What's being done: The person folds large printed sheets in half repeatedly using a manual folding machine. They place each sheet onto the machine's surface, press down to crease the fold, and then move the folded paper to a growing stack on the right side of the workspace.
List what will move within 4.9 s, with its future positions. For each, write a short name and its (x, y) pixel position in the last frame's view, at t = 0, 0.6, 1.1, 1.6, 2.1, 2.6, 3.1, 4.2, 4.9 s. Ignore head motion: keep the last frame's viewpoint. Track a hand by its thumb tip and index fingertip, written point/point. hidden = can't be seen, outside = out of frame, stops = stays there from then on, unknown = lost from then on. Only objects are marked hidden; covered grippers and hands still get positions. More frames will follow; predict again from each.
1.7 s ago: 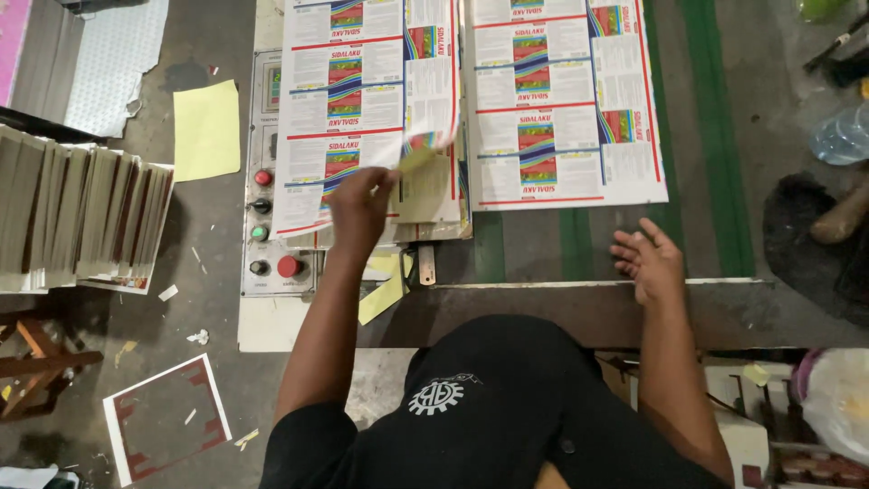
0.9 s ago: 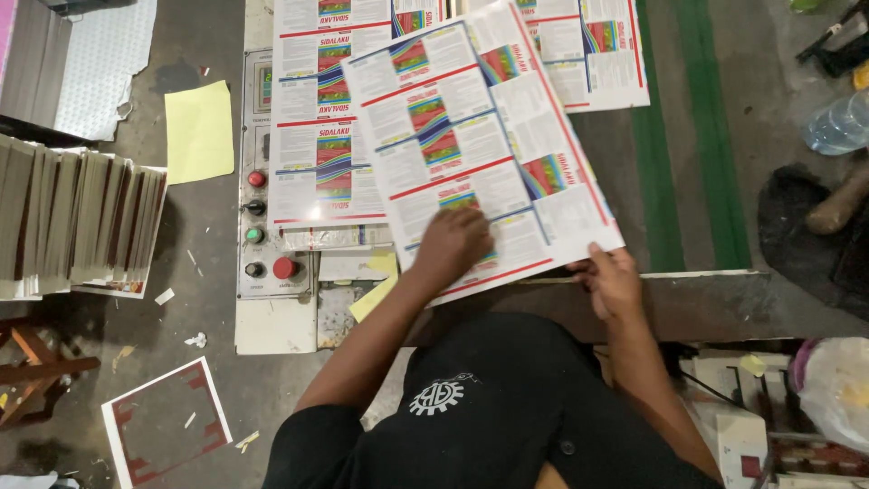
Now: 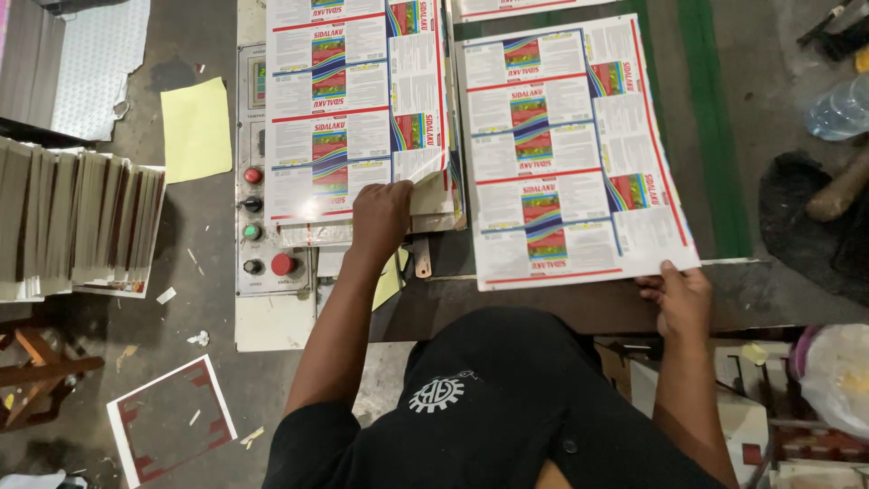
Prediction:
printed label sheet: (573, 152) (532, 69) outside outside outside outside hidden hidden hidden
printed label sheet: (356, 92) (337, 94) (324, 99) (323, 98) (464, 120) (565, 114) (553, 51) outside outside
printed label sheet: hidden hidden hidden (337, 96) (337, 96) (337, 96) (355, 97) (452, 134) (582, 125)
left hand: (405, 194)/(411, 191) (382, 179)/(377, 186) (381, 184)/(383, 175) (388, 164)/(391, 163) (499, 239)/(497, 224) (416, 221)/(410, 191) (408, 206)/(405, 211) (475, 228)/(472, 216) (431, 201)/(432, 187)
right hand: (667, 262)/(664, 255) (630, 196)/(628, 185) (600, 233)/(600, 218) (548, 231)/(542, 216) (556, 221)/(549, 211) (655, 220)/(650, 216) (629, 153)/(624, 147) (575, 225)/(572, 223) (681, 219)/(676, 219)

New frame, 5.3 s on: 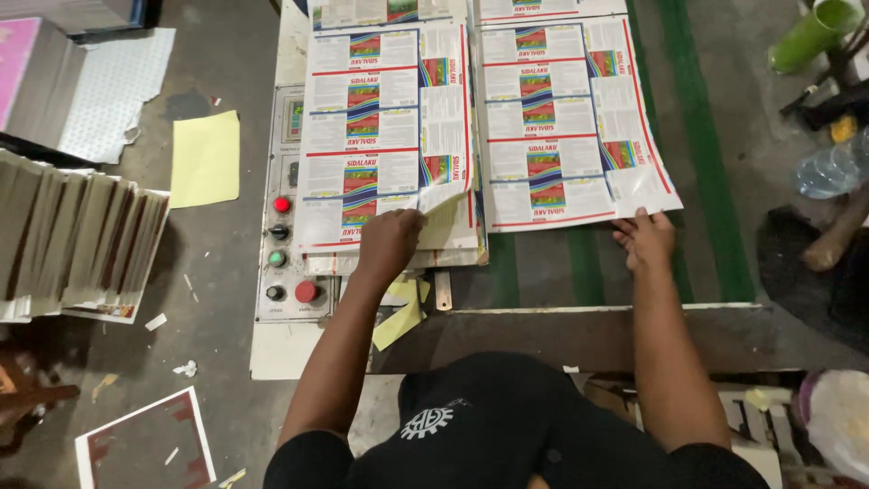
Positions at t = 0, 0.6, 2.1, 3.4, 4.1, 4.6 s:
printed label sheet: (570, 125) (579, 47) (579, 47) hidden hidden hidden
printed label sheet: (387, 136) (441, 177) (557, 147) (604, 80) (604, 80) hidden
printed label sheet: hidden (324, 126) (373, 137) (549, 167) (585, 174) (624, 107)
printed label sheet: hidden hidden hidden (366, 125) (376, 132) (404, 153)
left hand: (419, 225)/(420, 222) (497, 270)/(499, 260) (398, 223)/(400, 222) (441, 239)/(436, 225) (403, 222)/(405, 221) (442, 245)/(441, 239)
right hand: (640, 207)/(637, 203) (511, 276)/(503, 263) (613, 250)/(612, 240) (612, 271)/(612, 262) (637, 270)/(634, 263) (591, 264)/(591, 251)

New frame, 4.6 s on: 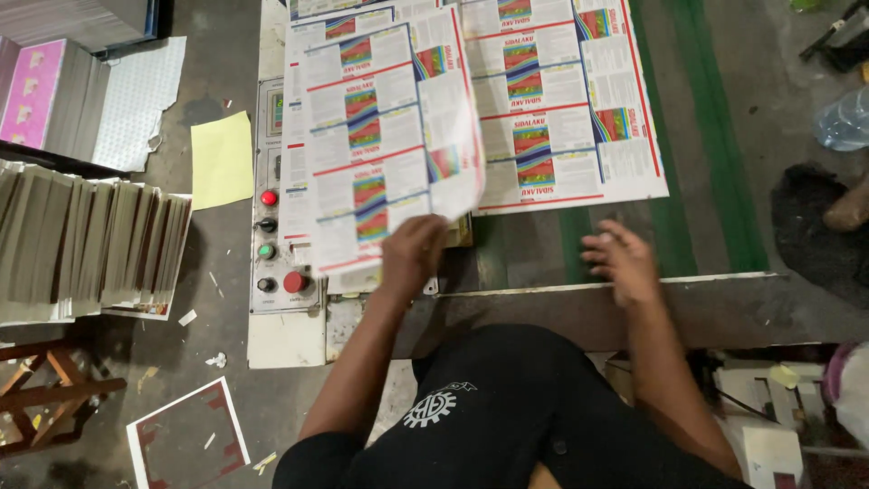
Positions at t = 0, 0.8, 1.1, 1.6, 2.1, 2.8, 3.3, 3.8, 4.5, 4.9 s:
printed label sheet: (391, 139) (547, 175) (598, 167) (595, 160) (580, 112) (597, 56) (597, 56) (597, 56) hidden hidden
printed label sheet: (296, 122) (296, 122) (296, 122) (384, 113) (394, 135) (487, 173) (604, 171) (615, 169) (592, 42) (592, 42)
printed label sheet: hidden hidden hidden hidden hidden (399, 114) (399, 114) (419, 103) (470, 146) (484, 172)
left hand: (445, 229)/(443, 223) (436, 229)/(422, 195) (426, 228)/(419, 205) (412, 187)/(409, 186) (437, 211)/(435, 210) (500, 258)/(500, 247) (442, 227)/(434, 196) (420, 185)/(419, 182) (491, 249)/(490, 245) (535, 280)/(538, 263)
right hand: (608, 237)/(609, 222) (669, 251)/(666, 249) (720, 266)/(717, 260) (691, 269)/(687, 263) (655, 224)/(655, 215) (583, 253)/(575, 249) (700, 265)/(697, 253) (693, 277)/(690, 265) (618, 256)/(617, 240) (558, 267)/(546, 259)

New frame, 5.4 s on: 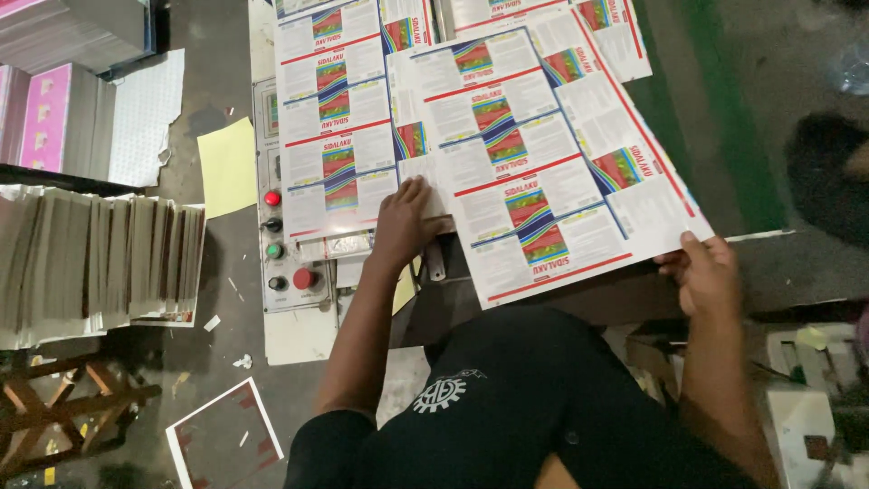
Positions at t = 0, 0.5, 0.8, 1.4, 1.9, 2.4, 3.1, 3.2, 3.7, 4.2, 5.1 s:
printed label sheet: (543, 155) (596, 151) (585, 141) (565, 74) (565, 74) (565, 74) (565, 74) (565, 74) hidden hidden hidden
printed label sheet: (360, 114) (360, 114) (369, 108) (367, 112) (396, 131) (475, 167) (594, 145) (585, 140) (567, 90) (578, 38) (578, 38)
printed label sheet: hidden hidden hidden hidden (314, 129) (314, 129) (367, 105) (367, 106) (363, 114) (363, 109) (504, 146)
printed label sheet: hidden hidden hidden hidden hidden hidden hidden hidden hidden (434, 193) (368, 138)
left hand: (444, 222)/(427, 187) (429, 222)/(421, 187) (425, 207)/(424, 200) (404, 184)/(394, 191) (481, 219)/(481, 215) (480, 232)/(474, 220) (409, 198)/(411, 197) (403, 190)/(406, 192) (393, 188)/(383, 193) (366, 172)/(356, 178) (472, 227)/(468, 214)
right hand: (687, 234)/(681, 233) (724, 254)/(716, 250) (698, 245)/(693, 237) (674, 203)/(685, 191) (570, 234)/(564, 217) (600, 232)/(591, 229) (705, 249)/(696, 244) (693, 240)/(685, 236) (657, 182)/(652, 175) (642, 217)/(640, 199) (628, 217)/(626, 212)

